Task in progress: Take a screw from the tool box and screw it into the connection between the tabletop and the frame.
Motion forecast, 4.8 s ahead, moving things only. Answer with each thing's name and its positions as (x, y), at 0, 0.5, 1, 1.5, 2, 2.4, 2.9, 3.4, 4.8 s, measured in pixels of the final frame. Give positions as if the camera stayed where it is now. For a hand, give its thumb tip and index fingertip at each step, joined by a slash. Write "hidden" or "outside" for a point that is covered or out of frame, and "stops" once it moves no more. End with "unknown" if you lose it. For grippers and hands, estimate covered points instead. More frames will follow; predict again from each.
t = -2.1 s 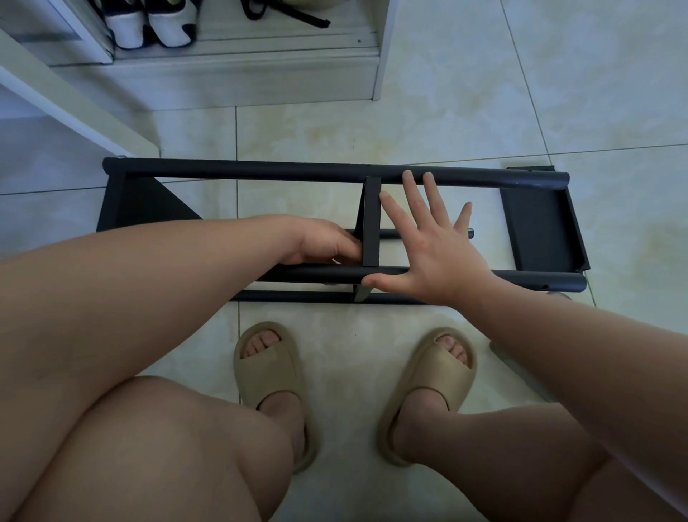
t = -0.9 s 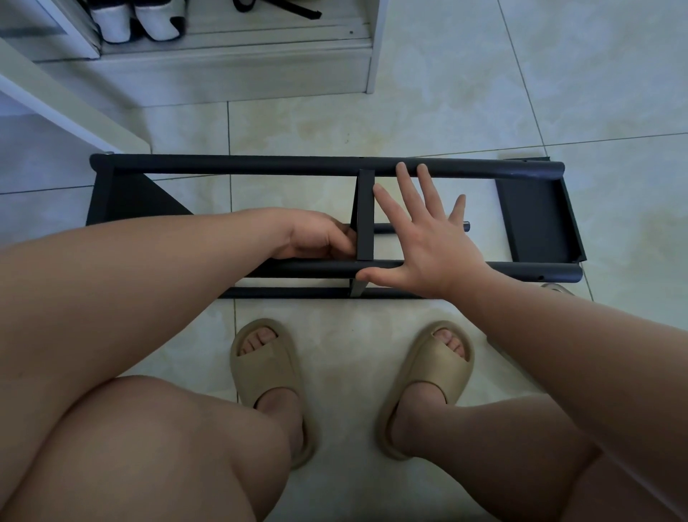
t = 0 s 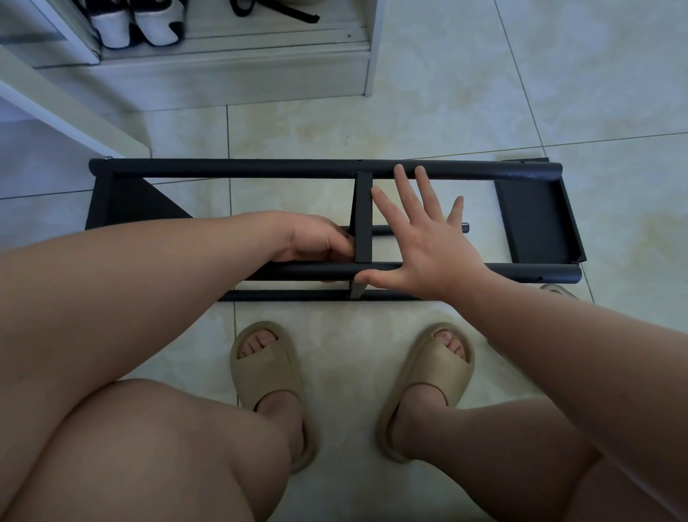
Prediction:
black metal table frame: (361, 226) (360, 226) (361, 226) (361, 226) (361, 226) (361, 226) (361, 228) (366, 241) (359, 231)
left hand: (353, 262)/(363, 268) (354, 263)/(364, 271) (355, 263)/(363, 268) (358, 261)/(368, 267) (355, 260)/(368, 265) (348, 264)/(359, 266) (342, 252)/(320, 264) (287, 291)/(286, 275) (302, 160)/(297, 143)
right hand: (355, 273)/(376, 186) (355, 272)/(376, 186) (355, 272)/(376, 186) (356, 271)/(377, 186) (355, 271)/(376, 186) (356, 272)/(377, 186) (355, 274)/(377, 196) (437, 306)/(411, 264) (383, 154)/(376, 135)

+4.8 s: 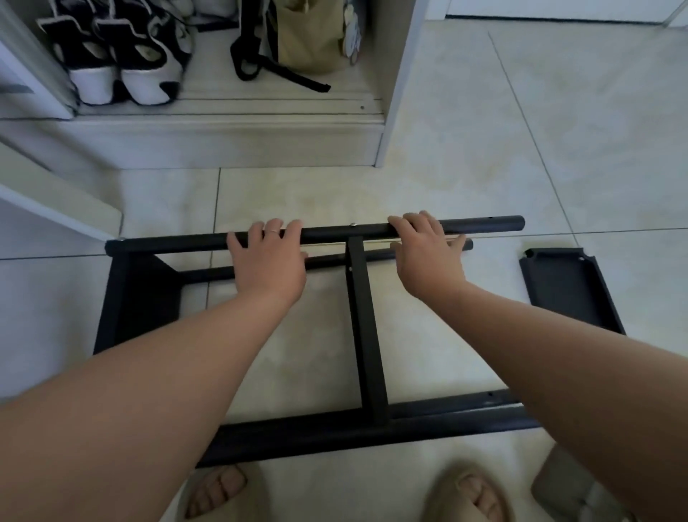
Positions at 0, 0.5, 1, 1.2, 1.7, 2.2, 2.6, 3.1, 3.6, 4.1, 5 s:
black metal table frame: (363, 323) (365, 359) (365, 320) (365, 320) (365, 320) (365, 320) (365, 320) (365, 320) (365, 320) (363, 316) (360, 313)
silver screw: hidden hidden hidden hidden hidden hidden (650, 476) (539, 426) hidden hidden (387, 457)
left hand: (299, 247)/(295, 226) (465, 332)/(464, 268) outside/(611, 479) (615, 521)/(580, 465) (592, 506)/(587, 504) (606, 518)/(576, 478) (585, 493)/(569, 482) (371, 389)/(358, 392) (353, 390)/(344, 386) (387, 405)/(372, 423) (381, 404)/(367, 424)
right hand: (400, 245)/(391, 221) (604, 386)/(605, 318) outside outside/(659, 504) outside outside (656, 484)/(670, 485) (536, 434)/(539, 442) (437, 429)/(429, 440) (407, 473)/(396, 454) (396, 471)/(398, 473)

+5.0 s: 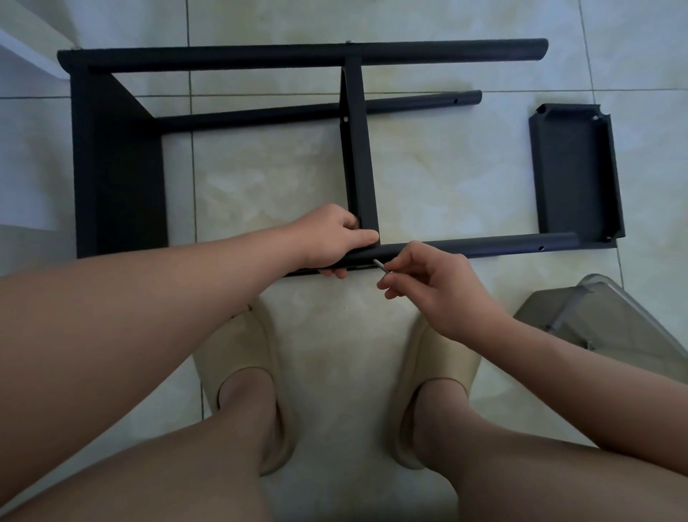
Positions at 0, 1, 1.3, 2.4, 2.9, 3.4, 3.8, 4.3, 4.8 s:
black metal table frame: (357, 156) (358, 155) (357, 154) (350, 107) (350, 120) stops
silver screw: (381, 266) (375, 264) hidden hidden (361, 208) stops
small metal nut: hidden hidden hidden hidden hidden hidden hidden (638, 277) (435, 183)
left hand: (376, 231)/(361, 252) (375, 233)/(356, 250) (374, 233)/(355, 243) (495, 224)/(491, 201) (558, 321)/(538, 291) (562, 323)/(560, 333) (560, 323)/(559, 330) (593, 236)/(577, 280) (443, 181)/(467, 193)
right hand: (388, 280)/(390, 278) (373, 268)/(381, 272) (372, 252)/(393, 242) (517, 322)/(527, 270) (580, 367)/(574, 339) (558, 377)/(549, 362) (556, 370)/(554, 361) (639, 282)/(647, 280) (547, 190)/(538, 180)

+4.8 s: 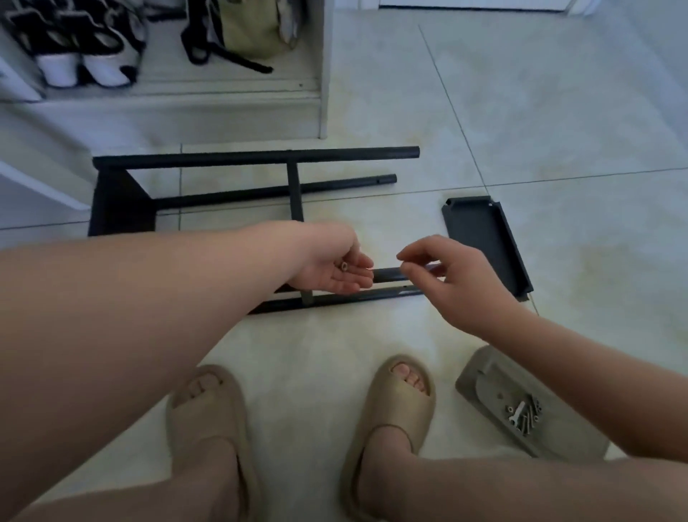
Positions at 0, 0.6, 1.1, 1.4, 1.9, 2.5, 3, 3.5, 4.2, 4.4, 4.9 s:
black metal table frame: (296, 210) (296, 210) (298, 219) (297, 217) (298, 218) (298, 218) (297, 216) (297, 222) stops
small metal nut: (344, 266) (270, 244) hidden hidden hidden hidden hidden hidden hidden hidden hidden
left hand: (349, 264)/(367, 270) (267, 247)/(275, 246) (291, 280)/(298, 283) (294, 279)/(299, 277) (299, 280)/(305, 280) (299, 280)/(307, 282) (299, 276)/(306, 279) (297, 285)/(306, 285) (298, 283)/(309, 289) (298, 283)/(303, 286) (298, 285)/(304, 285)
right hand: (404, 266)/(397, 260) (301, 301)/(299, 228) (293, 290)/(291, 228) (293, 287)/(289, 229) (293, 286)/(290, 231) (294, 286)/(291, 232) (294, 278)/(296, 230) (292, 288)/(294, 239) stops

